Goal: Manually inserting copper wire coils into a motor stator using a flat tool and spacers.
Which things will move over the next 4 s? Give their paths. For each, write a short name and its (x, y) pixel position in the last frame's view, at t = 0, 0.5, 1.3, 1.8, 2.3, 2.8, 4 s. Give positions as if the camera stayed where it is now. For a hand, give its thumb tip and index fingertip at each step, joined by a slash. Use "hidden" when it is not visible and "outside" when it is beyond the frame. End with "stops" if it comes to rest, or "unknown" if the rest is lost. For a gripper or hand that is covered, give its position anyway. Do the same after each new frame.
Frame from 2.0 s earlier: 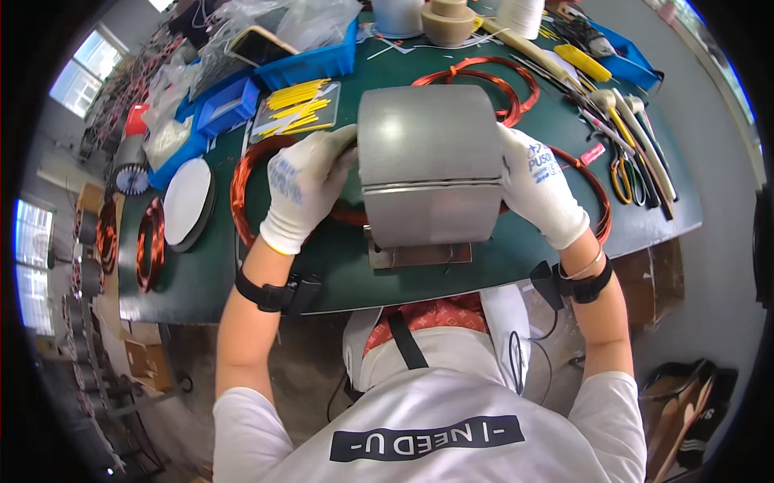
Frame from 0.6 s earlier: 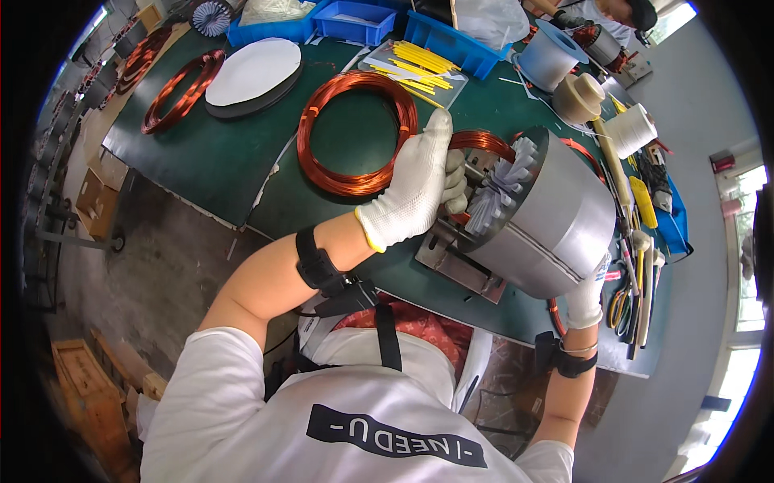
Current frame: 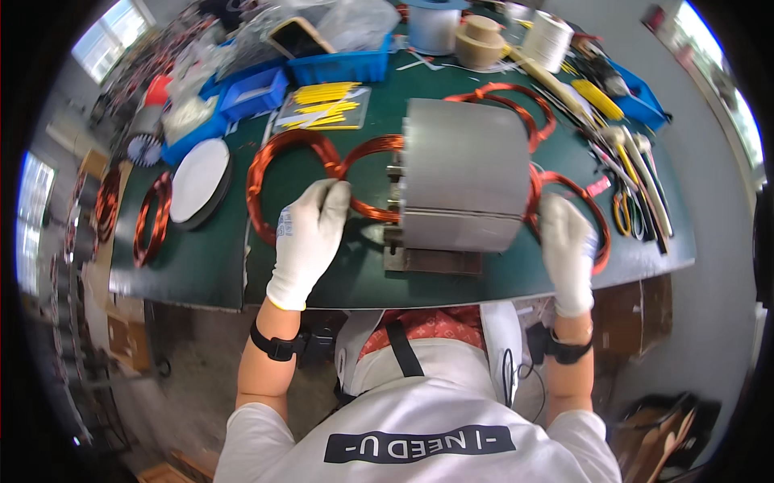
grey metal motor stator: (464, 175) (464, 175) (464, 175) (448, 175) (425, 177) (429, 176) (455, 178)
copper wire coil: (375, 147) (511, 164) (515, 186) (487, 219) (469, 210) (348, 154) (373, 154)
left hand: (344, 184)/(343, 188) (346, 171)/(336, 186) (376, 183)/(357, 129) (336, 128)/(354, 125) (301, 130)/(329, 123) (321, 122)/(330, 149) (357, 148)/(357, 141)
right hand: (548, 204)/(543, 206) (513, 200)/(519, 199) (546, 143)/(516, 138) (515, 131)/(473, 162) (509, 140)/(472, 125) (523, 130)/(481, 142) (520, 167)/(519, 140)

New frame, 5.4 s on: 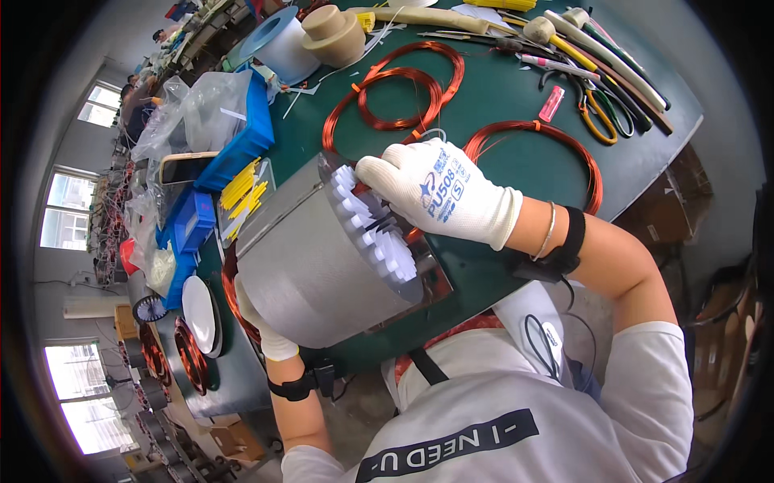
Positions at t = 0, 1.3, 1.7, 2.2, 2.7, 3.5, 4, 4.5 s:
grey metal motor stator: (327, 251) (395, 177) (376, 195) (364, 215) (351, 231) (358, 245) (327, 245) (319, 244)
copper wire coil: (409, 232) (295, 218) (278, 246) (322, 209) (378, 167) (371, 190) (367, 204) (367, 204)
left hand: (265, 284)/(251, 267) (281, 252)/(272, 249) (228, 243)/(272, 205) (265, 189)/(295, 193) (236, 207)/(284, 196) (242, 178)/(319, 163) (257, 253)/(234, 219) (316, 298)/(289, 284)
right hand: (394, 190)/(374, 176) (456, 161)/(450, 137) (391, 98)/(365, 132) (372, 103)/(359, 148) (362, 114)/(344, 152) (314, 131)/(291, 163) (392, 138)/(387, 139) (398, 158)/(368, 131)

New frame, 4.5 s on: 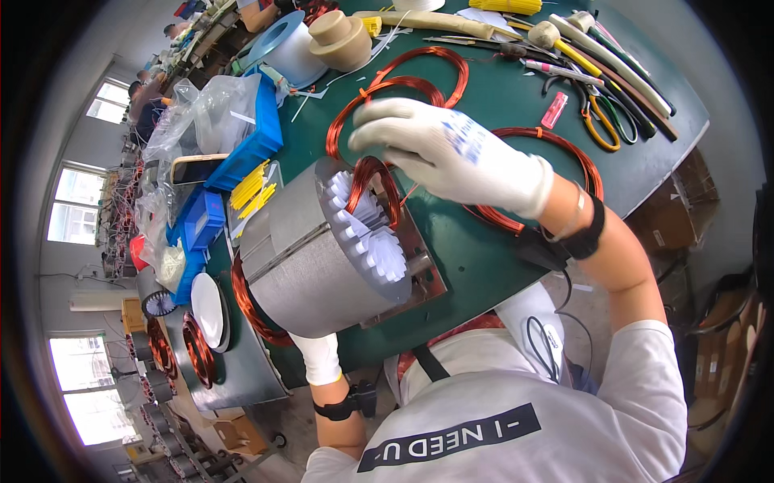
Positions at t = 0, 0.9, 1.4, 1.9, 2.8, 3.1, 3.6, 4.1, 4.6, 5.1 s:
grey metal motor stator: (322, 248) (322, 251) (319, 278) (323, 270) (332, 282) (324, 279) (314, 278) (315, 278) (324, 279) (334, 279)
white-handled mallet: (619, 66) (619, 66) (619, 66) (619, 66) (619, 66) (619, 66) (609, 59) (602, 61) (619, 58) (605, 64)
left hand: (318, 299)/(293, 285) (314, 339)/(290, 275) (315, 363)/(291, 302) (322, 359)/(291, 294) (363, 324)/(333, 312) (353, 320)/(333, 307) (355, 320)/(326, 304) (359, 316)/(320, 305) (365, 318)/(333, 304) (365, 324)/(335, 310)
right hand: (392, 169)/(362, 144) (436, 301)/(437, 265) (454, 236)/(449, 223) (420, 65)/(412, 55) (630, 114)/(634, 100) (642, 124)/(647, 110) (653, 108)/(653, 109) (640, 112)/(642, 103) (675, 104)/(671, 99) (666, 113)/(664, 104)

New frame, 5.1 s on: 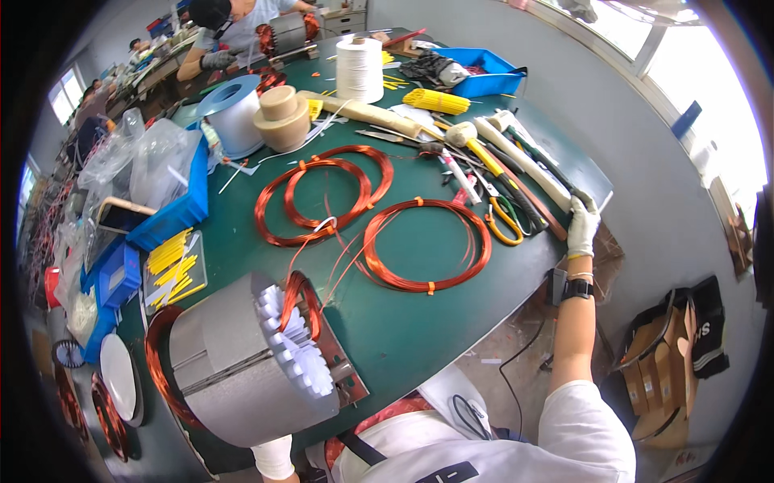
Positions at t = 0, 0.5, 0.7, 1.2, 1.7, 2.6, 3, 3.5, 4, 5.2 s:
grey metal motor stator: (252, 360) (300, 339) (307, 326) (244, 363) (244, 358) (250, 354) (239, 368) (240, 391) (258, 383) (251, 361)
flat metal blade tool: hidden hidden hidden hidden hidden hidden (398, 303) (354, 329) (359, 322) (447, 206)
left hand: (286, 407)/(255, 392) (293, 395)/(267, 373) (284, 384)/(258, 359) (286, 405)/(260, 388) (277, 402)/(262, 386) (249, 415)/(238, 396) (226, 388)/(213, 370) (237, 344)/(224, 328) (229, 366)/(214, 351) (271, 407)/(257, 391)
right hand: (575, 198)/(574, 190) (574, 203)/(580, 191) (582, 194)/(584, 185) (518, 172)/(508, 163) (504, 169)/(492, 162) (547, 187)/(540, 174) (466, 294)/(444, 277) (427, 303)/(397, 299) (382, 312)/(391, 312) (502, 138)/(496, 125)

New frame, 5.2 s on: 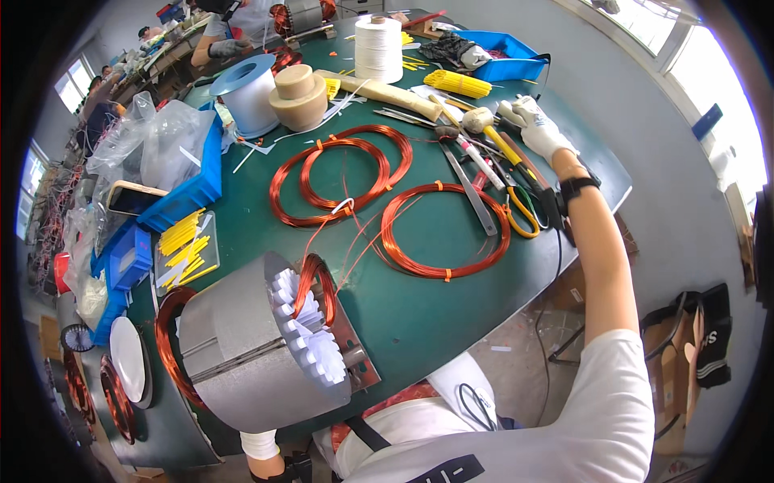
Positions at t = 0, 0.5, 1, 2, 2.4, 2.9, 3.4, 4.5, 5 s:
grey metal motor stator: (262, 344) (267, 345) (244, 357) (240, 365) (243, 380) (244, 371) (383, 250) hidden hidden
metal pressing tool with dark handle: hidden hidden (402, 290) (351, 320) (385, 324) (355, 320) (499, 233) (410, 288) (381, 303)
left hand: (281, 391)/(267, 375) (280, 391)/(265, 374) (298, 384)/(282, 367) (294, 383)/(280, 367) (298, 386)/(284, 369) (294, 386)/(280, 369) (340, 389)/(307, 334) unknown
right hand: (523, 126)/(517, 112) (518, 115)/(522, 107) (463, 283)/(424, 276) (414, 305)/(357, 315) (440, 321)/(398, 320) (433, 305)/(371, 312) (501, 226)/(500, 207) (481, 239)/(475, 211) (422, 257)/(428, 240)

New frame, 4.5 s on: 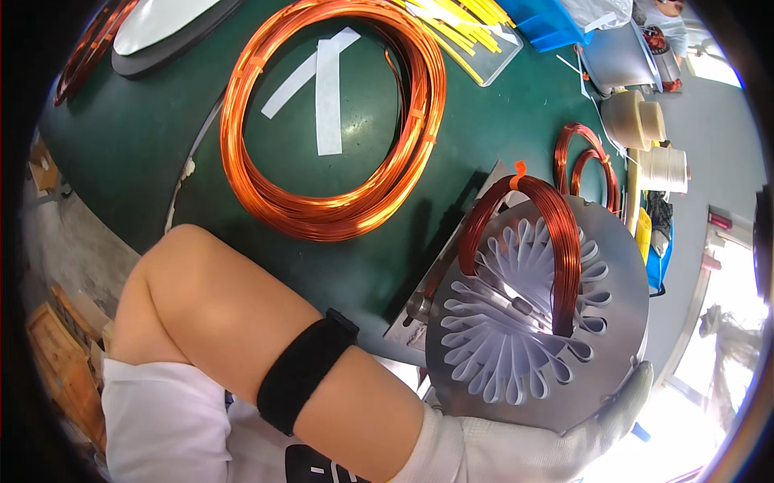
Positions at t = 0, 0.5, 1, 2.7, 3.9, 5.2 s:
grey metal motor stator: hidden hidden hidden (479, 218) (527, 284) (539, 295)
metal pressing tool with dark handle: (527, 309) (526, 308) (529, 306) (593, 319) hidden hidden
yellow spacer strip: hidden hidden hidden outside (424, 244) (475, 261)
right hand: (608, 373)/(613, 350) (610, 361)/(607, 346) (645, 360)/(638, 342) (582, 341)/(583, 331) (614, 362)/(647, 284) (648, 372)/(661, 307)

